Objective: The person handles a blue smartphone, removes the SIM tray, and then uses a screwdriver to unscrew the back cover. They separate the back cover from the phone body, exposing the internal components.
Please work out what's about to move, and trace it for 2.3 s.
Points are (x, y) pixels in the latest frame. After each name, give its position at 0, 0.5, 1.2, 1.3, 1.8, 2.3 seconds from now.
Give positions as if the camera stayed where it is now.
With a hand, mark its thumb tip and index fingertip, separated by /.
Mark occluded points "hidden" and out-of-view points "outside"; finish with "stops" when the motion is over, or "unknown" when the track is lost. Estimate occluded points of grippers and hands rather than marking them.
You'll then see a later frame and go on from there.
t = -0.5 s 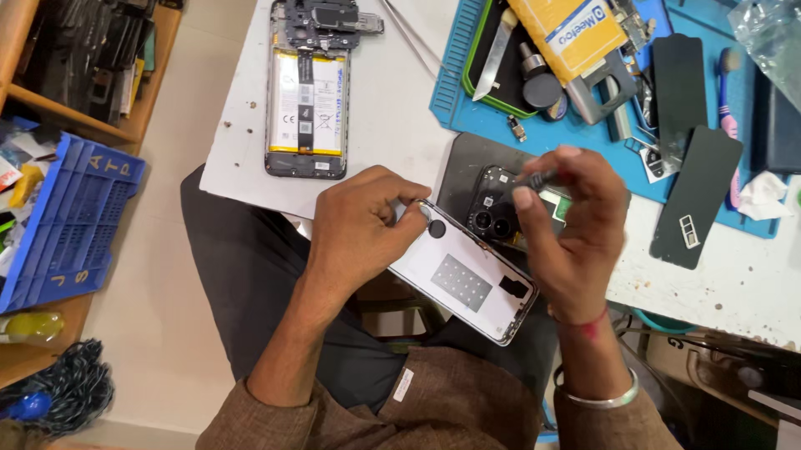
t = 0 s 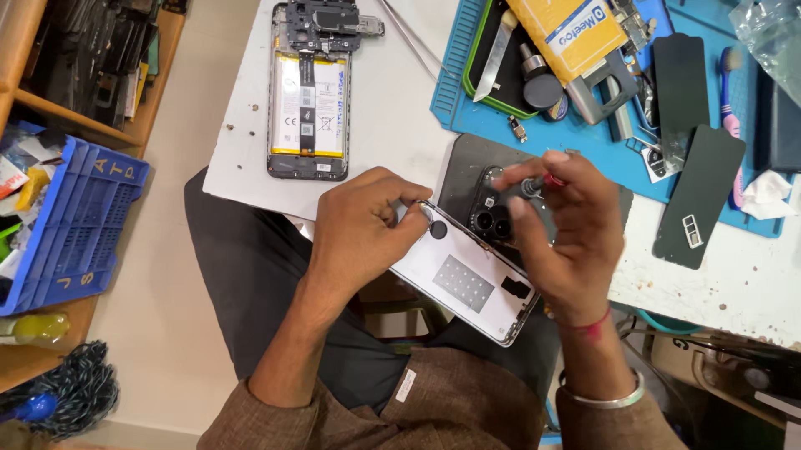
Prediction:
grey precision screwdriver with red cap: (534, 186) (528, 183) (522, 202) (522, 201) (522, 200) (487, 223)
right hand: (502, 206)/(548, 155) (511, 211)/(572, 149) (502, 222)/(559, 174) (502, 223)/(558, 175) (498, 219)/(560, 171) (497, 240)/(494, 211)

